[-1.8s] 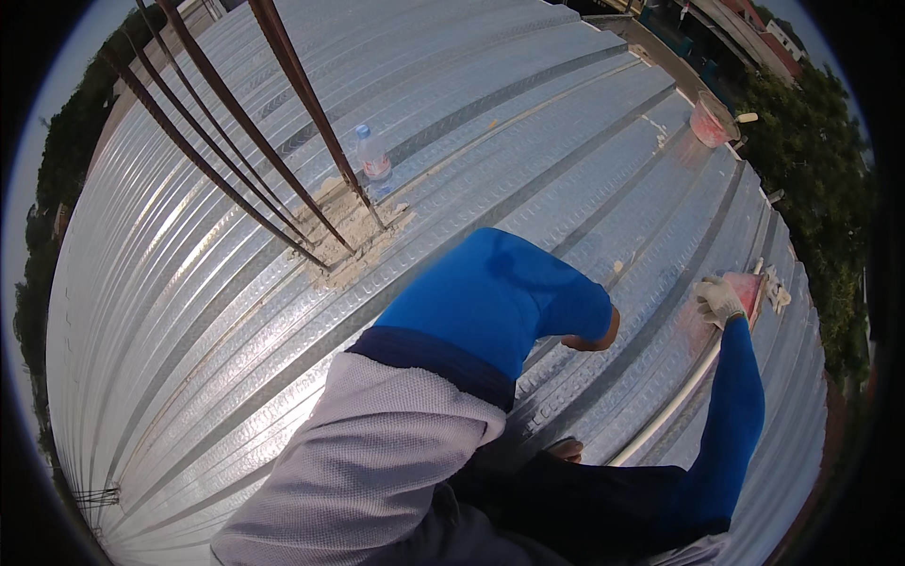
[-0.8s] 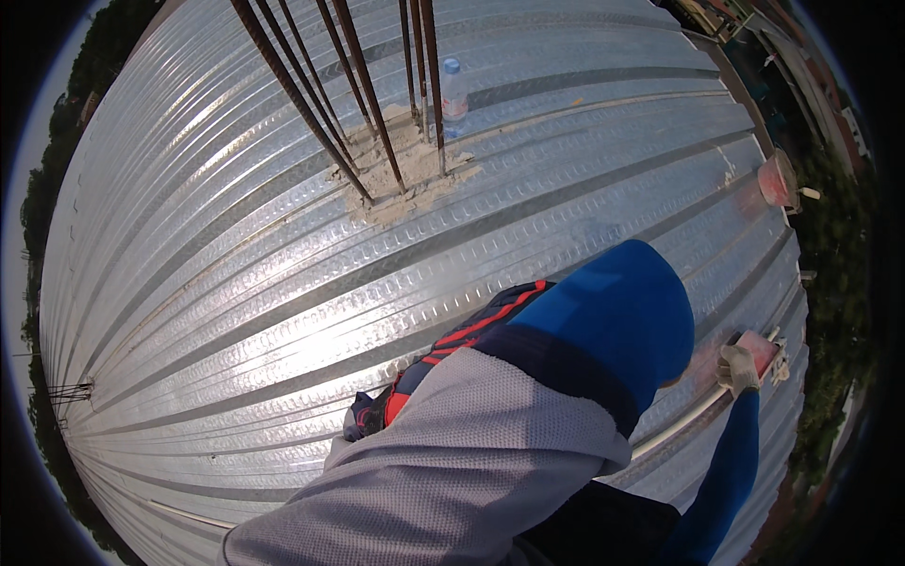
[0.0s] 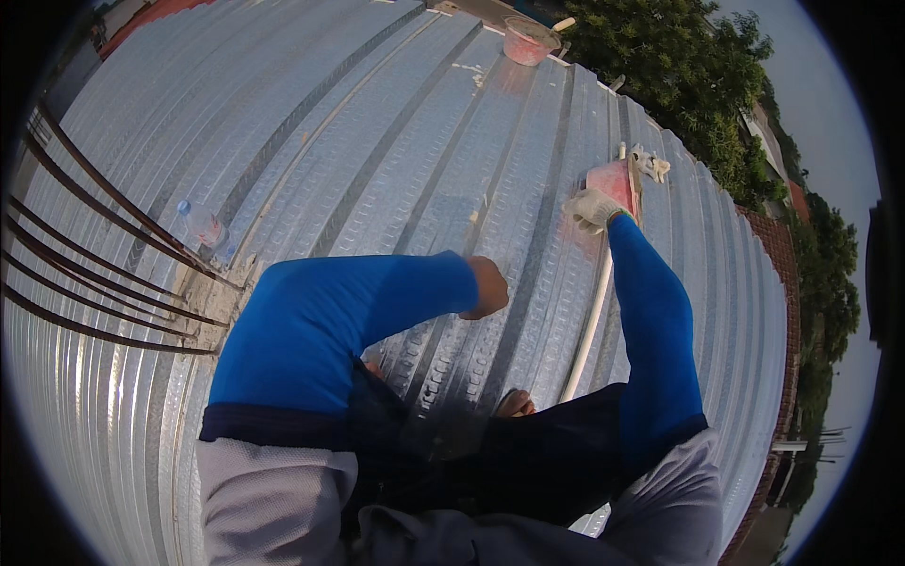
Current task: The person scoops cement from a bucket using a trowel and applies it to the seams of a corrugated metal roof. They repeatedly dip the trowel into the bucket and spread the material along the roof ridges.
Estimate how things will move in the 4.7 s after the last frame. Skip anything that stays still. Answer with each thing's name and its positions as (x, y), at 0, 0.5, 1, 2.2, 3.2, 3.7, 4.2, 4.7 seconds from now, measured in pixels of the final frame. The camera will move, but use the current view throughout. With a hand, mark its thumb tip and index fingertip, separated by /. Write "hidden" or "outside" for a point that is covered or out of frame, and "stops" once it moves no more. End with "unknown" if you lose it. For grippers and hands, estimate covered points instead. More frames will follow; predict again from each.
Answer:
left hand: (458, 308)/(470, 302) (431, 306)/(440, 301) (425, 307)/(433, 301) (416, 310)/(427, 304) (420, 308)/(431, 303) (421, 299)/(432, 293) (407, 282)/(422, 264) (446, 297)/(444, 277)
right hand: (565, 208)/(573, 214) (550, 203)/(561, 203) (547, 201)/(559, 198) (555, 208)/(565, 204) (545, 203)/(555, 203) (549, 213)/(559, 210) (626, 179)/(625, 173) (634, 254)/(623, 260)

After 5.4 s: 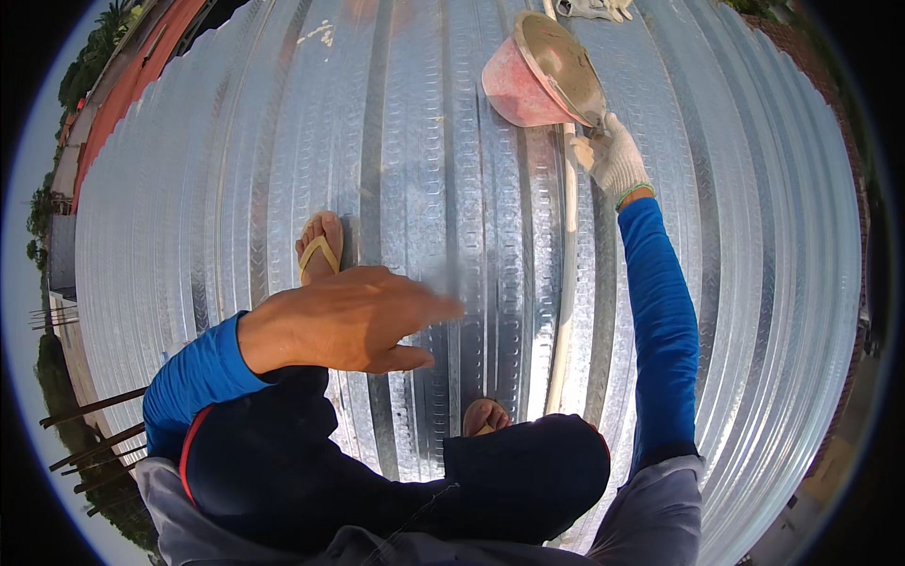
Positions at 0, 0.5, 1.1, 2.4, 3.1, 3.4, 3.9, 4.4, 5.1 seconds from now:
pink bucket, nearly empty: (543, 76) (544, 61) (637, 64) (698, 64) (717, 79) (698, 41) (698, 41) (698, 41) hidden
left hand: (422, 364)/(449, 306) (374, 211)/(412, 178) (300, 56)/(313, 46) (284, 66)/(292, 56) outside outside outside outside outside
right hand: (608, 112)/(586, 121) (597, 109)/(587, 112) (731, 156)/(722, 166) (741, 136)/(737, 140) (758, 143)/(756, 151) (755, 115)/(758, 160) outside outside outside

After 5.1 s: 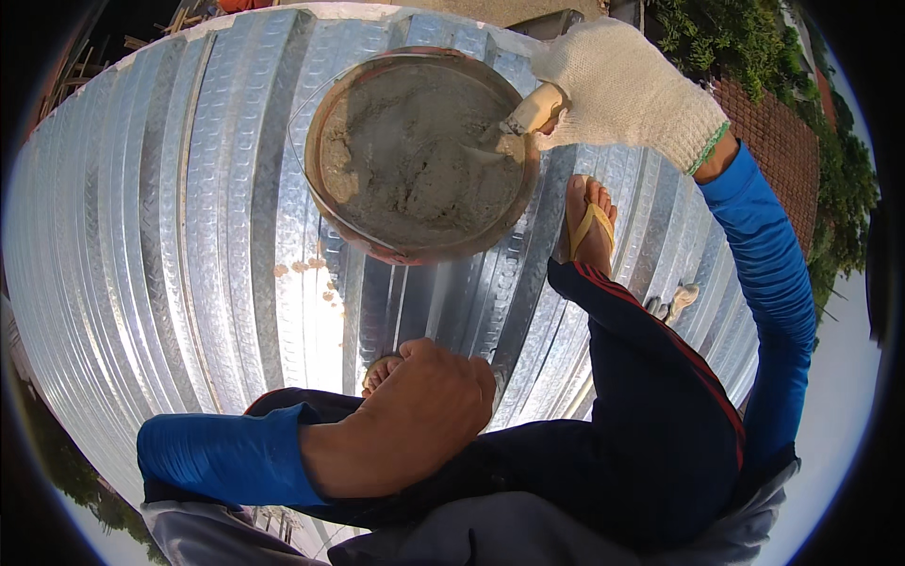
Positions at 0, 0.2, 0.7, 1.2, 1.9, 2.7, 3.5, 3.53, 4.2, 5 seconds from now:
steel trowel with wooden handle: (503, 130) (505, 132) (465, 147) (395, 158) (442, 148) (410, 160) (453, 190) (461, 191) (518, 139) (525, 145)
left hand: (440, 406)/(446, 378) (423, 354)/(424, 328) (412, 275)/(376, 268) (230, 265)/(219, 247) (252, 173)/(241, 210) (257, 168)/(235, 185) (254, 164)/(257, 173) (255, 164)/(259, 171) (269, 163)/(268, 144) (269, 174)/(262, 147)
right hand: (560, 136)/(547, 71) (559, 155)/(528, 86) (532, 187)/(493, 135) (472, 198)/(441, 167) (519, 187)/(478, 141) (477, 212)/(441, 167) (508, 213)/(469, 180) (510, 208)/(473, 178) (620, 175)/(578, 133) (611, 174)/(583, 128)

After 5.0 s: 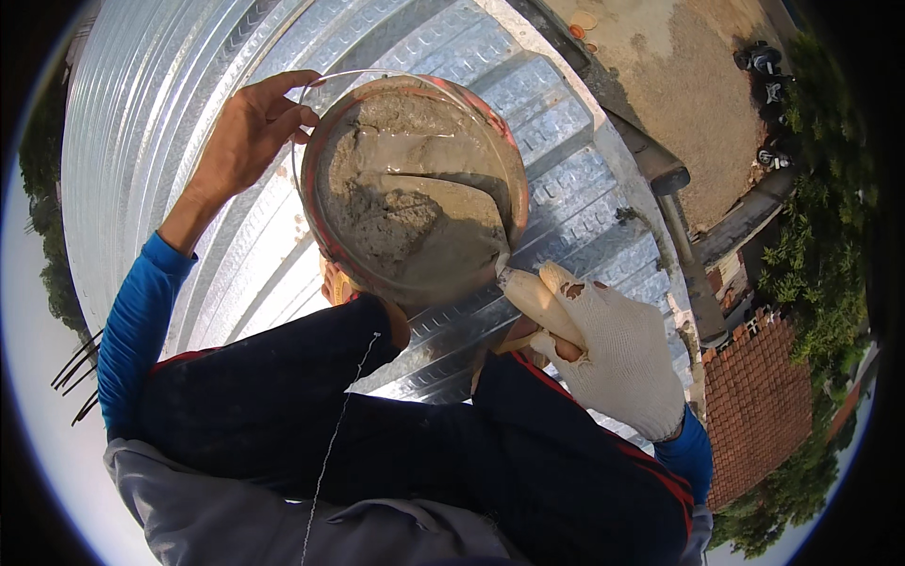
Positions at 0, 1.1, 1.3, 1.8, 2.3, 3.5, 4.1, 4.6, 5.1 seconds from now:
steel trowel with wooden handle: (498, 256) (489, 258) (488, 258) (498, 257) (515, 253) (535, 264) (549, 271) (510, 269) (497, 270)
left hand: (298, 110)/(313, 82) (306, 108)/(319, 75) (306, 110)/(318, 74) (306, 107)/(321, 74) (307, 112)/(319, 76) (280, 109)/(282, 79) (264, 109)/(273, 84) (269, 103)/(276, 79) (274, 104)/(281, 76)
right hand: (542, 344)/(560, 286) (546, 354)/(553, 316) (548, 352)/(552, 313) (563, 332)/(563, 265) (580, 338)/(585, 270) (562, 353)/(571, 280) (561, 349)/(562, 292) (523, 347)/(535, 289) (530, 354)/(529, 290)

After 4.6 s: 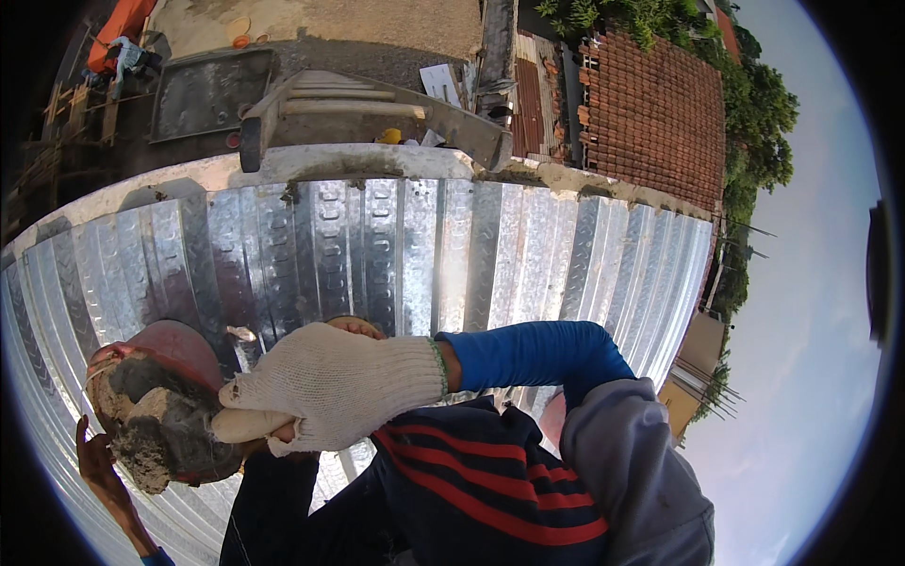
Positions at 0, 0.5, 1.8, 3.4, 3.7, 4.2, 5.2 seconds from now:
steel trowel with wooden handle: (206, 424) (211, 426) (176, 204) (185, 172) (175, 160) (161, 139) (74, 184)
left hand: (101, 436)/(88, 417) (100, 439)/(85, 419) (108, 434)/(95, 410) (103, 429)/(85, 409) (108, 433)/(88, 411) (112, 434)/(94, 411) (117, 456)/(100, 442)
right hand: (287, 440)/(242, 401) (292, 443)/(249, 397) (237, 229)/(235, 179) (225, 180)/(236, 141) (219, 169)/(225, 126) (202, 133)/(204, 102) (93, 179)/(100, 154)

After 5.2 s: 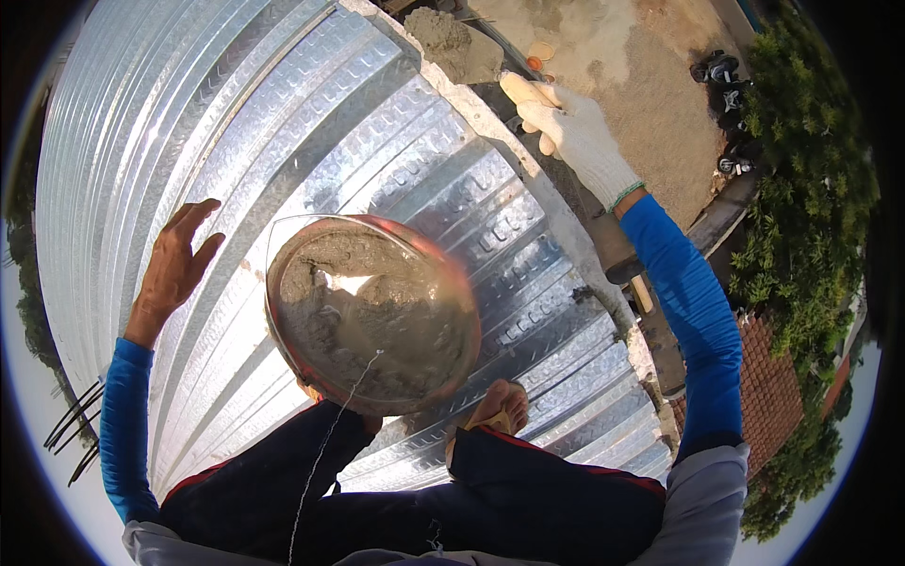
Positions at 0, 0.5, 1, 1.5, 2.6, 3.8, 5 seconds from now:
steel trowel with wooden handle: (491, 71) (449, 60) (426, 50) (424, 50) (464, 40) (431, 44) (453, 60)
left hand: (215, 239)/(213, 207) (211, 338)/(206, 313) (220, 330)/(216, 305) (226, 330)/(223, 305) (229, 334)/(225, 310) stops
right hand: (523, 106)/(525, 89) (467, 91)/(479, 75) (450, 96)/(457, 67) (454, 109)/(456, 81) (500, 71)/(495, 81) (468, 47)/(467, 49) (483, 67)/(486, 71)

